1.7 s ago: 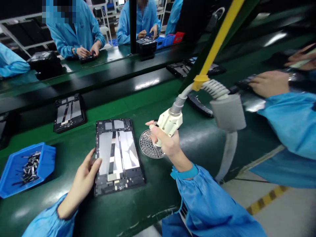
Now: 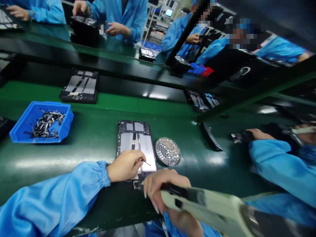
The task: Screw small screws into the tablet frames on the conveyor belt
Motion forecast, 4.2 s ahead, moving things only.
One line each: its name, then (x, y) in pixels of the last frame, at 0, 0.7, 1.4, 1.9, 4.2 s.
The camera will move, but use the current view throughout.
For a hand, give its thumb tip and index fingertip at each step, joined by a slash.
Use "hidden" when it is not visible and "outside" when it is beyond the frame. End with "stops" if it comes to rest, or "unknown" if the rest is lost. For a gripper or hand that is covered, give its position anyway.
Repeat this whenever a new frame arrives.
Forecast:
white electric screwdriver: hidden (206, 139) (210, 141) (208, 142) (221, 146)
open black tablet frame: (136, 146) (136, 146) (136, 146) (136, 146) (119, 104)
small thin cable piece: (146, 163) (128, 117) (128, 116) (125, 121) hidden
left hand: (141, 162)/(146, 166) (129, 116)/(124, 115) (126, 117)/(123, 117) (122, 122)/(122, 123) (121, 122)/(125, 114)

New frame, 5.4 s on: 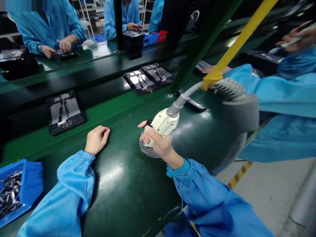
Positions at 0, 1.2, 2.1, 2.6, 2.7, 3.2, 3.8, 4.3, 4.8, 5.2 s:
white electric screwdriver: (162, 125) (175, 131) (177, 181) (137, 200) (135, 201) (148, 212) (186, 129) (170, 127) (171, 129) (180, 129)
open black tablet frame: (139, 82) hidden (113, 169) stops
small thin cable piece: hidden hidden hidden hidden hidden hidden (124, 162) (89, 140) (86, 139) (90, 141)
right hand: (144, 127)/(142, 127) (165, 135)/(153, 126) (156, 195)/(136, 170) (126, 205)/(117, 188) (124, 205)/(118, 194) (124, 220)/(121, 198) (165, 129)/(155, 135) (152, 128)/(147, 129) (152, 129)/(148, 133) (162, 130)/(152, 126)

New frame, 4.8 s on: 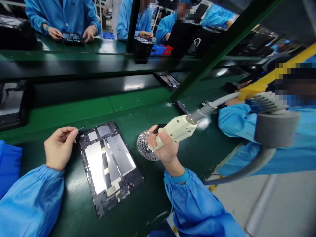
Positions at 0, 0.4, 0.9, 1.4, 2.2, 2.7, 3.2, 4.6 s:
white electric screwdriver: (175, 131) (186, 131) (119, 115) (76, 108) (81, 122) (108, 125) (160, 161) (178, 130)
open black tablet frame: (110, 167) (110, 167) (110, 167) (110, 167) (110, 167) (110, 167) hidden (29, 102)
small thin cable piece: (80, 129) (83, 132) (88, 133) (89, 132) (87, 134) hidden hidden hidden
left hand: (76, 132)/(74, 130) (80, 132)/(79, 134) (84, 135)/(85, 137) (86, 136)/(88, 136) (84, 135)/(87, 135) (78, 130)/(80, 131) unknown
right hand: (158, 128)/(150, 132) (169, 130)/(155, 126) (96, 115)/(94, 118) (55, 110)/(64, 117) (58, 122)/(67, 124) (80, 126)/(83, 140) (173, 195)/(143, 182) (169, 134)/(151, 125)

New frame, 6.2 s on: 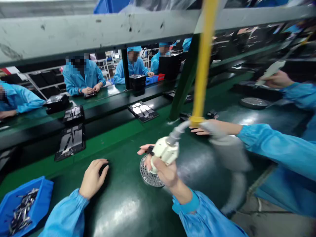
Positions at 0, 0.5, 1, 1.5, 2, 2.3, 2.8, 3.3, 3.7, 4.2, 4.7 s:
white electric screwdriver: (164, 152) (167, 154) (170, 155) (149, 174) (121, 216) (114, 226) (129, 224) (165, 155) (161, 154) (161, 153) (160, 158)
open black tablet frame: (143, 111) (137, 115) (133, 118) (114, 199) (119, 199) stops
small thin cable piece: hidden hidden hidden hidden hidden hidden hidden (104, 173) (99, 168) (98, 170) (96, 166)

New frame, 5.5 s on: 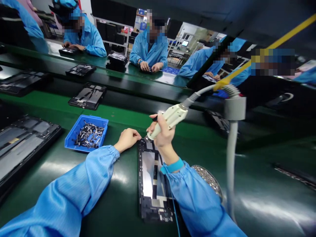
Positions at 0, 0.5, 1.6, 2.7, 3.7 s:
white electric screwdriver: (169, 119) (159, 119) (174, 115) (271, 187) (267, 181)
open black tablet frame: (156, 181) (156, 181) (156, 181) (145, 111) (117, 100)
left hand: (139, 138)/(141, 139) (137, 137)/(140, 140) (143, 133)/(136, 134) (144, 125)/(149, 120) (157, 132)/(156, 128)
right hand: (159, 114)/(152, 118) (147, 114)/(144, 122) (167, 108)/(155, 114) (253, 178)/(238, 174) (249, 172)/(221, 164)

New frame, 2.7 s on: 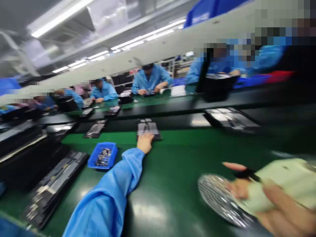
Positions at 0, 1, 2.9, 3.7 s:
white electric screwdriver: (281, 184) (249, 172) (299, 195) (185, 202)
open black tablet frame: (148, 129) (125, 126) stops
open black tablet frame: (231, 119) (231, 119) (204, 117) (140, 180)
left hand: (147, 142)/(152, 136) (161, 146)/(162, 143) (193, 117)/(186, 116) (122, 163)/(122, 164)
right hand: (252, 176)/(241, 175) (222, 165)/(210, 165) (272, 187)/(241, 170) (172, 205)/(162, 190)

